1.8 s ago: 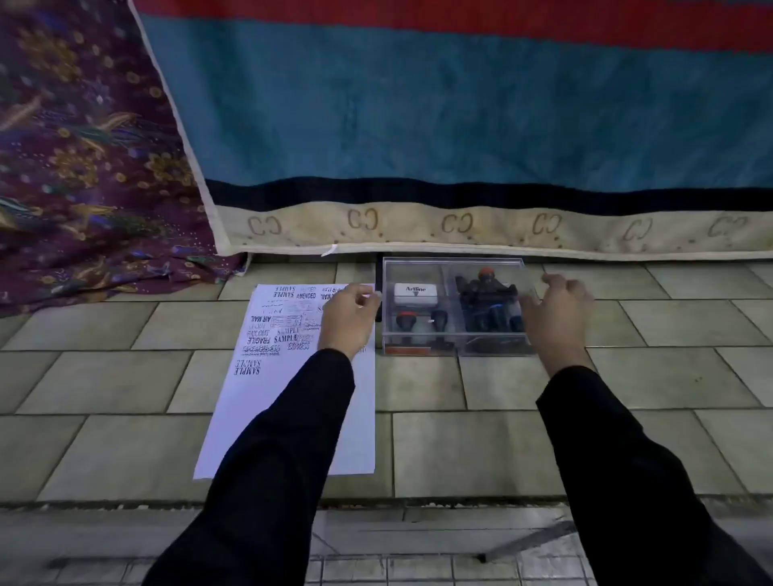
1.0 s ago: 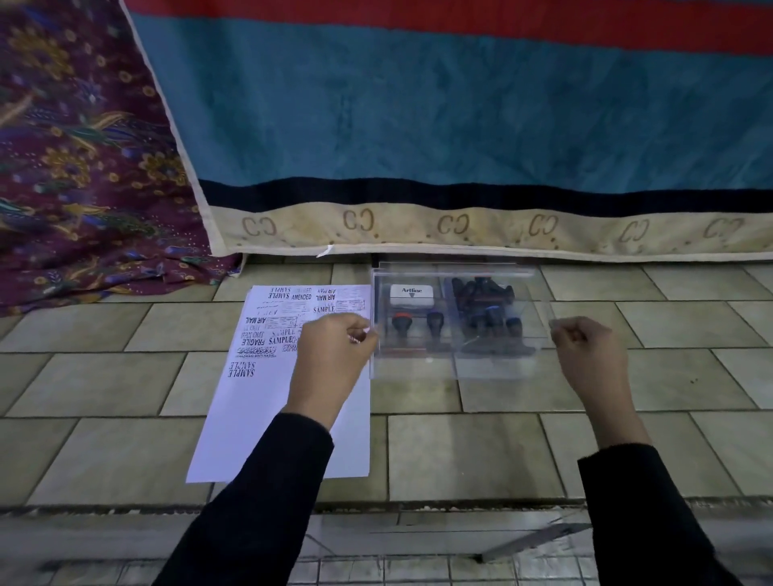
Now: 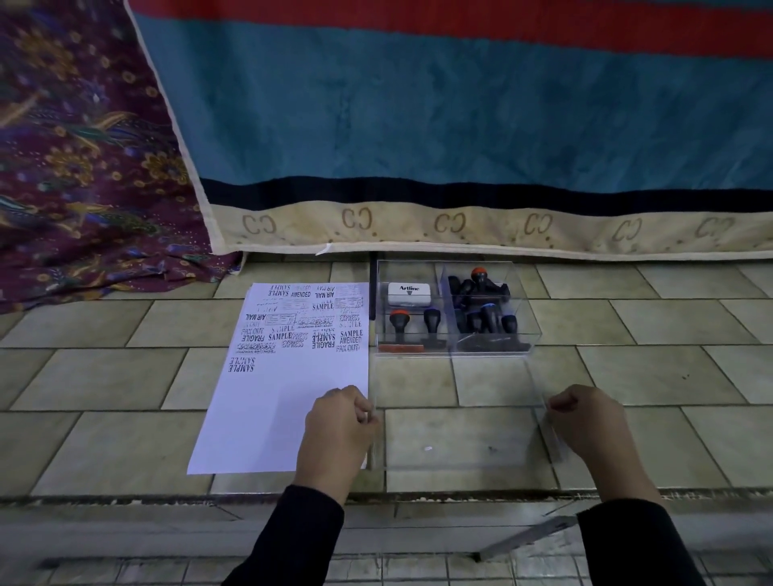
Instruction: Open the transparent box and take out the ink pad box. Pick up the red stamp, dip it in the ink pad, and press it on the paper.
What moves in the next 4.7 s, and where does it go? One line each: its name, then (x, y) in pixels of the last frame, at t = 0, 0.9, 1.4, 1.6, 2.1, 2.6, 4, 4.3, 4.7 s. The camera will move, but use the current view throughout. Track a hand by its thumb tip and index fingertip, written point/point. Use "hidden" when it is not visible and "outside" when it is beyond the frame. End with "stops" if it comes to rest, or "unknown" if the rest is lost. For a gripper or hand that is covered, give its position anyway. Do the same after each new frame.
Artline ink pad box: (408, 292) (404, 293) (402, 276) (404, 274) (401, 386) stops
left hand: (369, 417)/(373, 415) (334, 393)/(338, 381) (337, 392)/(340, 379) (336, 392)/(338, 379) (390, 407)/(372, 353) (395, 414)/(385, 370) (397, 424)/(375, 349) stops
right hand: (554, 413)/(549, 410) (414, 287)/(418, 289) (412, 272)/(415, 265) (419, 271)/(418, 263) (411, 374)/(406, 367) (397, 411)/(396, 367) (426, 360)/(421, 359) (417, 309)/(413, 308) (398, 310)/(401, 312)

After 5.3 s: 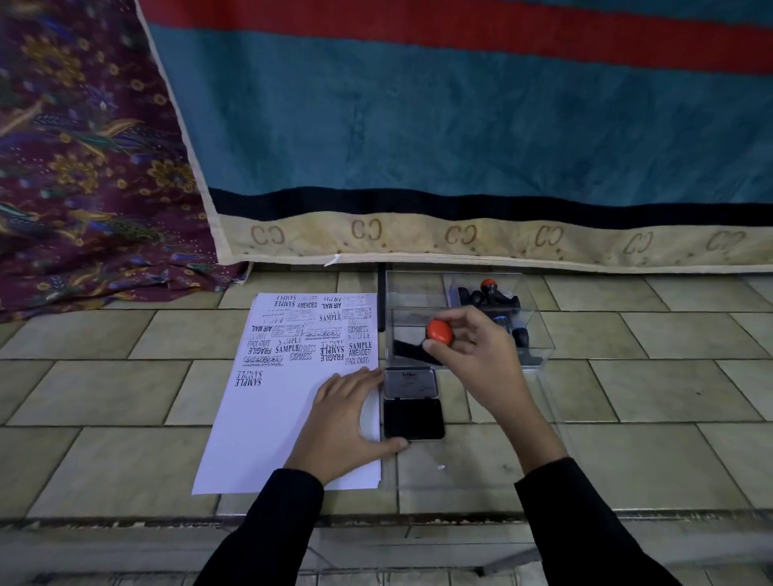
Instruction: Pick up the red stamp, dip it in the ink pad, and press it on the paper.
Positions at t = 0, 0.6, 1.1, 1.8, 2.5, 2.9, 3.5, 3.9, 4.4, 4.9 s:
red-topped stamp with narrow base: (429, 342) (416, 402) (416, 405) (415, 405) (420, 407) (414, 402) (303, 353) (287, 358) (336, 324) (415, 396)
left hand: (410, 441)/(389, 367) (410, 441)/(386, 366) (410, 441)/(387, 367) (405, 431)/(391, 372) (362, 414)/(378, 401) (396, 437)/(384, 389) (264, 387)/(245, 362) (267, 387)/(245, 360) (249, 374)/(236, 352) (402, 435)/(382, 370)
right hand: (423, 348)/(433, 321) (405, 410)/(402, 379) (408, 410)/(403, 379) (406, 412)/(404, 383) (414, 413)/(407, 385) (403, 407)/(401, 378) (292, 354)/(296, 329) (277, 355)/(280, 332) (332, 319)/(335, 298) (405, 398)/(400, 370)

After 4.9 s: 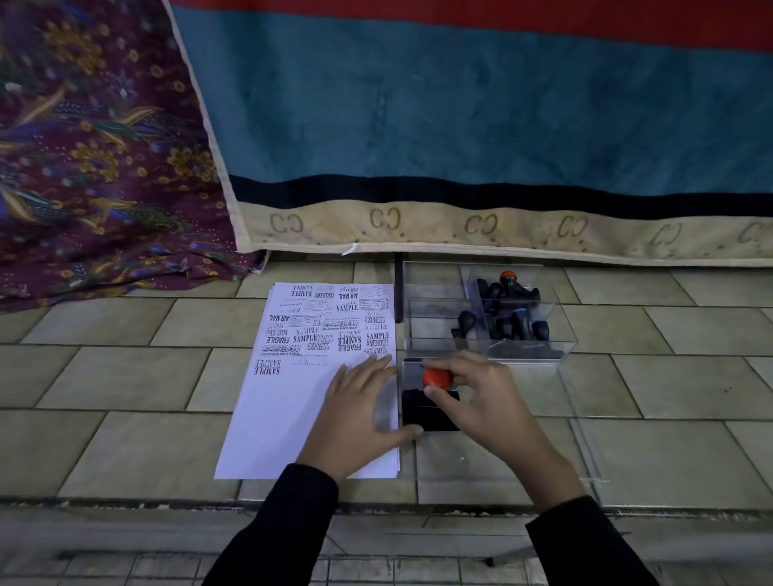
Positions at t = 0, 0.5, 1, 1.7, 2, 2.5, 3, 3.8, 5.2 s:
red-topped stamp with narrow base: (435, 388) (438, 397) (434, 400) (439, 400) (441, 404) (326, 358) (299, 358) (300, 361) (426, 290)
left hand: (422, 426)/(401, 361) (425, 429)/(410, 376) (426, 429)/(411, 375) (426, 431)/(411, 375) (396, 383)/(394, 356) (244, 373)/(253, 351) stops
right hand: (425, 389)/(420, 361) (428, 400)/(425, 373) (422, 402)/(418, 373) (427, 400)/(423, 369) (431, 410)/(427, 377) (316, 358)/(321, 332) (292, 356)/(294, 335) (291, 363)/(293, 341) (425, 275)/(430, 273)

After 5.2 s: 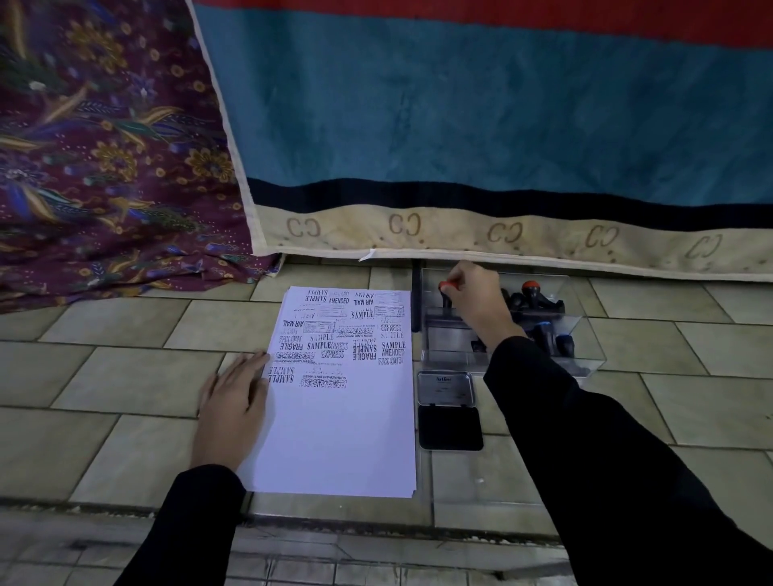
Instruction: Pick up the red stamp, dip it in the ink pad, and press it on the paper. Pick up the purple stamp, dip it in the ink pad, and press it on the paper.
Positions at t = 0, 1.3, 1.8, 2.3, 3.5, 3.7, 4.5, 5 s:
purple-topped stamp: (479, 344) (467, 333) (453, 371) (456, 412) (366, 351) (357, 355) (455, 405) (450, 422)
left hand: (258, 383)/(268, 355) (446, 443)/(426, 378) (448, 449)/(422, 376) (449, 451)/(421, 377) (303, 375)/(305, 352) (303, 376)/(305, 352) (442, 449)/(420, 381) (443, 451)/(421, 385)
right hand: (445, 283)/(450, 281) (470, 328)/(471, 317) (448, 371)/(446, 340) (444, 414)/(440, 385) (363, 351)/(364, 331) (354, 353)/(354, 336) (446, 403)/(449, 375) (440, 427)/(439, 397)

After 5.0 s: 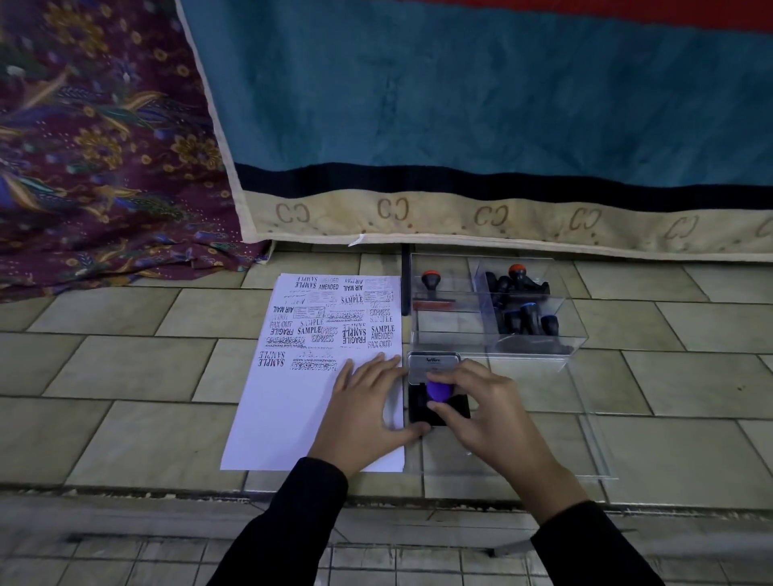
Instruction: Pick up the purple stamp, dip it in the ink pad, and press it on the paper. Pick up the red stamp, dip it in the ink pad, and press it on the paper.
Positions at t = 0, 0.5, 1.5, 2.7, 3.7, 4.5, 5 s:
purple-topped stamp: (437, 396) (382, 343) (345, 343) (453, 274) (451, 285) stops
red-topped stamp with wide base: (517, 277) (517, 277) (517, 277) (517, 277) (514, 275) (488, 277) (439, 389)
left hand: (431, 426)/(410, 365) (298, 352)/(288, 327) (292, 355)/(285, 333) (292, 357)/(285, 334) (279, 346)/(277, 325) (428, 425)/(407, 358) (428, 422)/(411, 363)
right hand: (428, 402)/(427, 374) (377, 342)/(382, 322) (345, 337)/(347, 331) (455, 268)/(459, 266) (516, 268)/(527, 270) (489, 264)/(503, 254) (431, 385)/(429, 364)

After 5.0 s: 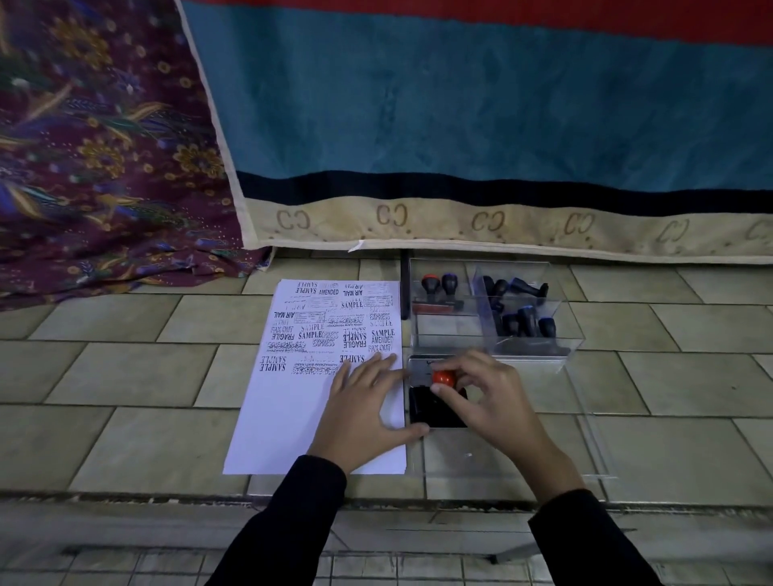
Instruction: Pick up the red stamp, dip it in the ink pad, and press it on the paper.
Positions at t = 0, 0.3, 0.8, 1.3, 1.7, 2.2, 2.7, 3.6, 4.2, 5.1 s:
red-topped stamp with wide base: (441, 389) (438, 398) (439, 395) (438, 395) (449, 361) (374, 355) (350, 366) (445, 388) (440, 391) (372, 378)
left hand: (430, 424)/(412, 366) (430, 424)/(412, 364) (430, 425)/(411, 365) (429, 427)/(412, 366) (380, 366)/(366, 330) (297, 364)/(296, 344) (297, 362)/(297, 342) (431, 426)/(412, 360) (430, 430)/(411, 373) (284, 366)/(281, 344)
right hand: (433, 386)/(430, 366) (432, 401)/(430, 375) (433, 396)/(431, 374) (432, 398)/(429, 376) (448, 362)/(453, 338) (369, 351)/(369, 330) (345, 359)/(344, 339) (436, 393)/(437, 369) (430, 395)/(435, 379) (361, 376)/(363, 352)

